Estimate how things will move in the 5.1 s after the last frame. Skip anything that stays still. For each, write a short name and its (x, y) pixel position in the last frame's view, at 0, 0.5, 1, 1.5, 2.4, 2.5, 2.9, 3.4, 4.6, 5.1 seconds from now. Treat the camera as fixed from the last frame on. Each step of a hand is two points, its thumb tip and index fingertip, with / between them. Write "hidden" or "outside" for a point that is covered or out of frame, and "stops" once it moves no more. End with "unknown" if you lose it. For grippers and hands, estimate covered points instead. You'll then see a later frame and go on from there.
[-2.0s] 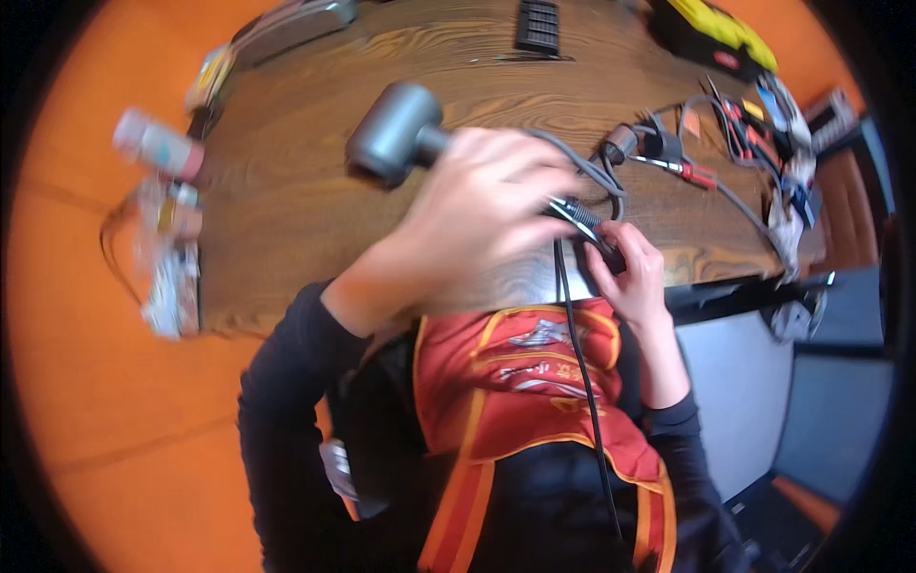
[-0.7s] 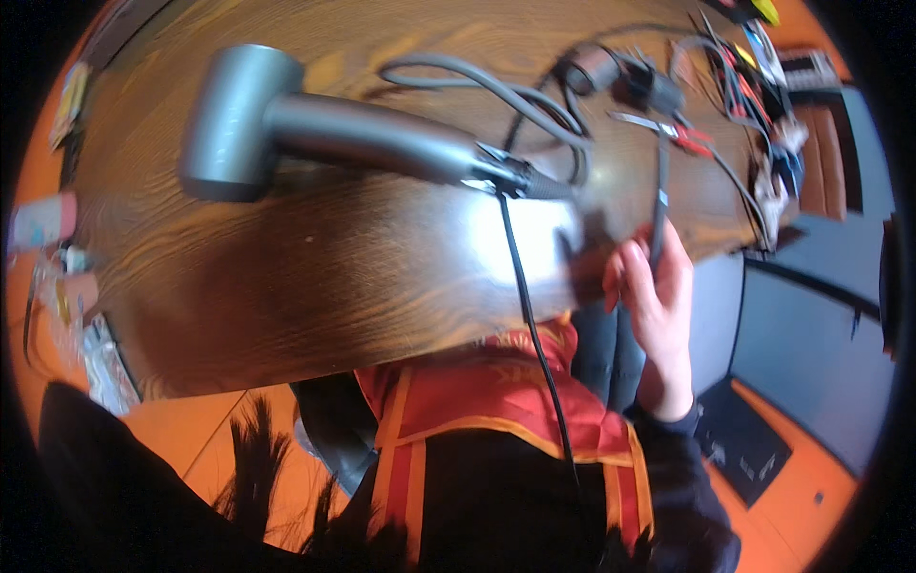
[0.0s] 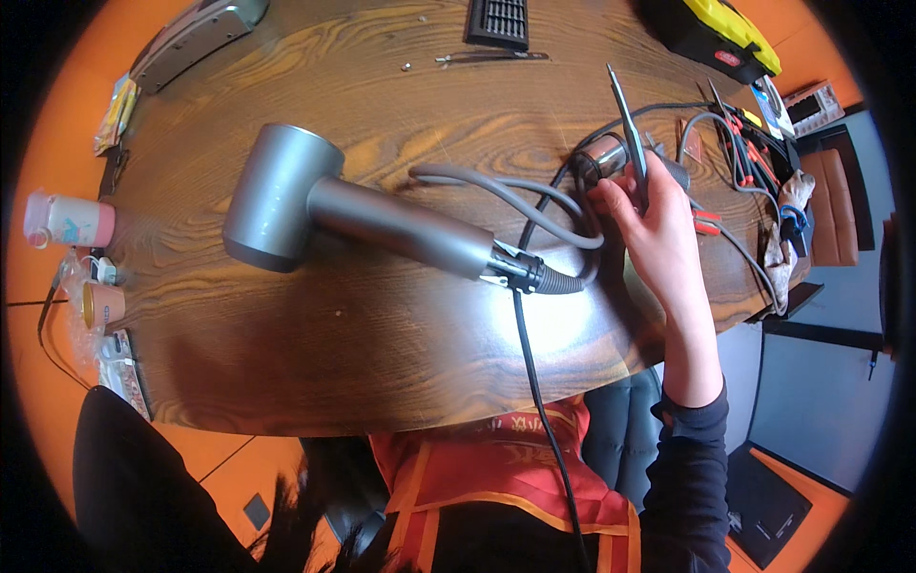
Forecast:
gray hair dryer with power cord: (351, 209) (351, 209) (351, 209) (351, 209) (296, 177) (289, 171) (292, 160) (290, 170) stops
dark gray precision screwdriver: (631, 136) (660, 132) (694, 128) (732, 125) (616, 139) (619, 135) (602, 141) (545, 202) stops
left hand: (362, 416)/(378, 371) (363, 435)/(376, 387) (349, 409)/(361, 357) (342, 391)/(349, 343) (441, 210)/(442, 152) (443, 186)/(437, 133) (451, 195)/(440, 134) (453, 207)/(418, 150) (455, 208)/(411, 159) (454, 211)/(411, 159)
right hand: (609, 183)/(621, 187) (713, 534)/(702, 475) (660, 509)/(657, 458) (665, 129)/(670, 94) (590, 159)/(611, 148) (591, 153)/(609, 139) (595, 154)/(596, 130) (573, 222)/(539, 180) (574, 223)/(537, 185) (559, 225)/(545, 193)

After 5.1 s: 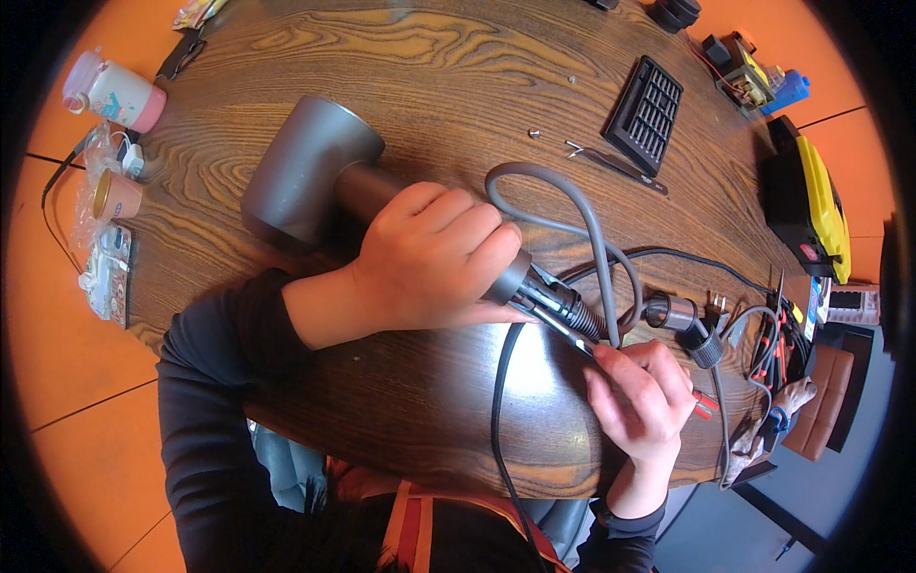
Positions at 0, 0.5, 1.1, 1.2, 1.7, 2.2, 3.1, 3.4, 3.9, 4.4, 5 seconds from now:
right hand: (593, 367)/(600, 346) (579, 363)/(596, 351) (580, 373)/(591, 352) (581, 369)/(591, 355) (592, 365)/(593, 352) (582, 376)/(598, 356) (593, 368)/(597, 358) (575, 369)/(594, 354) (580, 365)/(597, 342) (596, 369)/(594, 362) (575, 378)/(600, 366)

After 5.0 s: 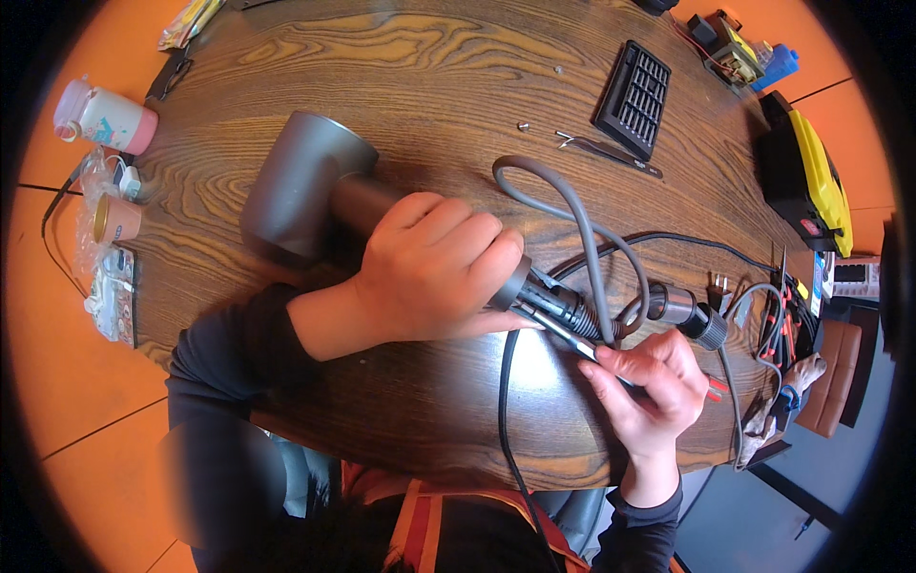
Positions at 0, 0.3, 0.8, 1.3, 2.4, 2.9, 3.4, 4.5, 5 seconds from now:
gray hair dryer with power cord: (364, 205) (368, 208) (370, 209) (373, 211) (364, 206) (386, 212) (375, 200) (388, 200) (385, 195)
dark gray precision screwdriver: (588, 351) (585, 348) (583, 355) (721, 298) hidden hidden (819, 342) (611, 382) (600, 381)
left hand: (507, 311)/(505, 249) (507, 313)/(503, 250) (502, 316)/(505, 259) (507, 313)/(521, 245) (494, 303)/(520, 227) (497, 275)/(519, 256) (495, 256)/(497, 250) (513, 261)/(522, 256) (502, 261)/(513, 246)
right hand: (580, 368)/(604, 355) (596, 358)/(596, 348) (579, 371)/(587, 353) (671, 346)/(660, 317) (744, 333)/(755, 326) (742, 335)/(754, 341) (794, 365)/(827, 350) (612, 395)/(628, 388) (606, 393)/(611, 396)

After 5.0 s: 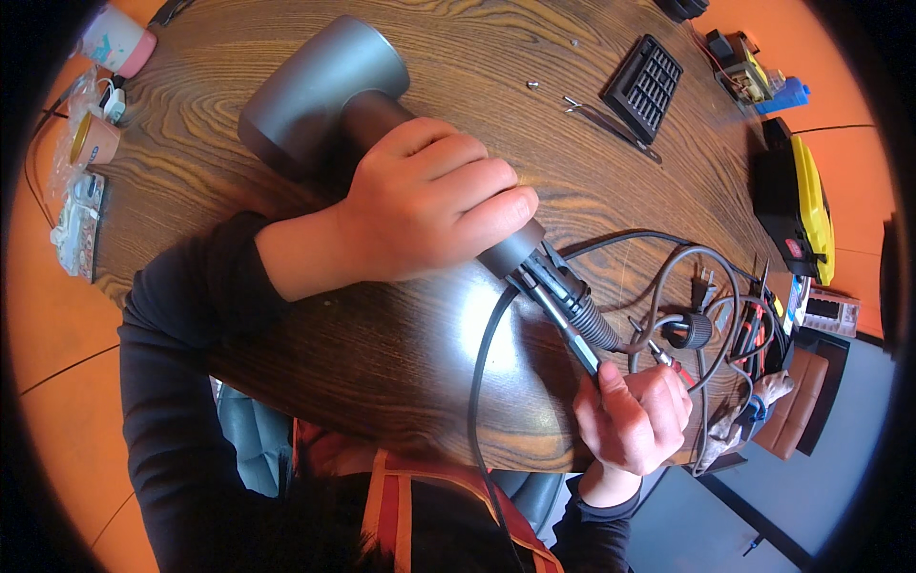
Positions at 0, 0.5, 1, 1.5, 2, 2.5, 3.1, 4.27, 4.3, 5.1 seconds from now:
dark gray precision screwdriver: (584, 354) (583, 354) (583, 353) (589, 351) (588, 348) (583, 348) (581, 344) (589, 330) stops
right hand: (587, 370)/(597, 369) (588, 371)/(594, 370) (586, 372)/(592, 372) (583, 377)/(586, 381) (583, 375)/(589, 373) (574, 360)/(596, 355) (580, 363)/(593, 353) (585, 349)/(600, 334) (587, 351)/(597, 337) (572, 348)/(596, 327)

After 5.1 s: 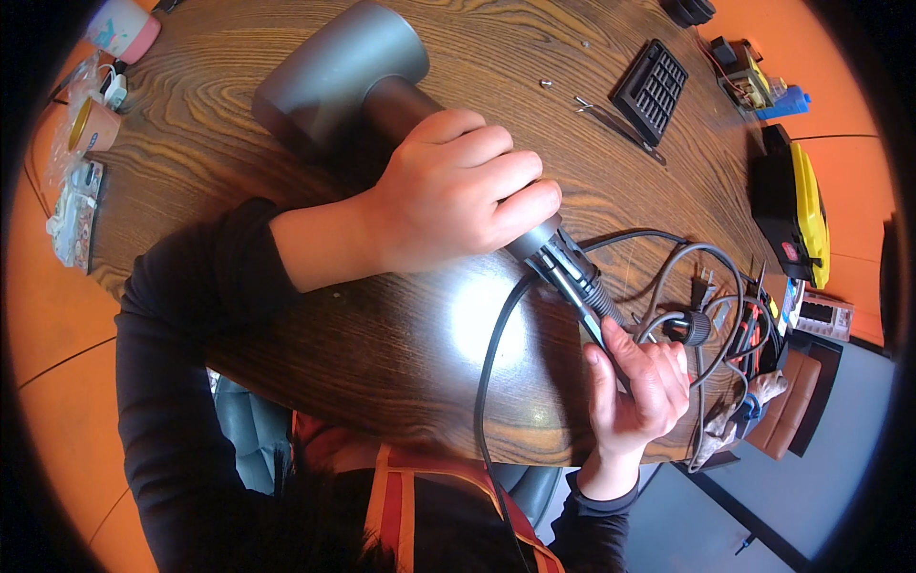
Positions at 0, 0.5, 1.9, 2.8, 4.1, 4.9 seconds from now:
gray hair dryer with power cord: (405, 112) (406, 112) (379, 130) (415, 158) stops
dark gray precision screwdriver: (595, 332) (605, 336) (714, 339) (680, 355) (725, 356) (726, 370)
tiny silver screw: (580, 99) (580, 99) (580, 99) (580, 99) hidden (663, 277)
left hand: (512, 202)/(532, 189) (511, 199)/(529, 187) (478, 235)/(509, 201) (549, 116)/(569, 92) (640, 153)/(649, 174) (642, 237)/(650, 246)
right hand: (580, 343)/(605, 322) (584, 348)/(609, 335) (682, 374)/(695, 350) (651, 348)/(671, 330) (733, 362)/(786, 349) (734, 391)/(757, 352)

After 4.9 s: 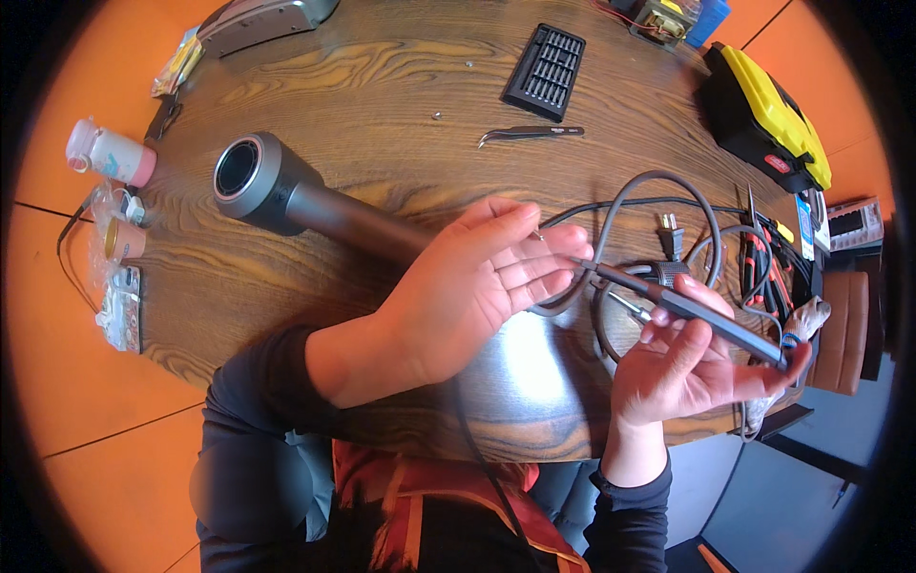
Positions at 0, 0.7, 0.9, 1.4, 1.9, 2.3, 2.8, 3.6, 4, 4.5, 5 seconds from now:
dark gray precision screwdriver: (684, 307) (678, 351) (677, 351) (674, 353) (677, 353) (678, 356) (663, 337) (652, 366) (644, 370) (649, 358) (647, 358)
tiny silver screw: (540, 233) (556, 256) (557, 259) (556, 258) (560, 261) (567, 281) hidden hidden (530, 304) (532, 290) (534, 295)
left hand: (513, 207)/(523, 211) (531, 218)/(559, 237) (531, 222)/(562, 245) (530, 225)/(563, 247) (529, 225)/(561, 252) (546, 253)/(574, 274) (535, 272)/(570, 297) (525, 258)/(588, 275) stops
right hand: (694, 326)/(726, 275) (685, 409)/(702, 338) (672, 410)/(692, 340) (699, 413)/(714, 344) (697, 414)/(713, 349) (678, 398)/(693, 332) (651, 357)/(660, 309) (639, 402)/(654, 333) (622, 412)/(639, 337) (629, 393)/(650, 327) (622, 389)/(643, 324)

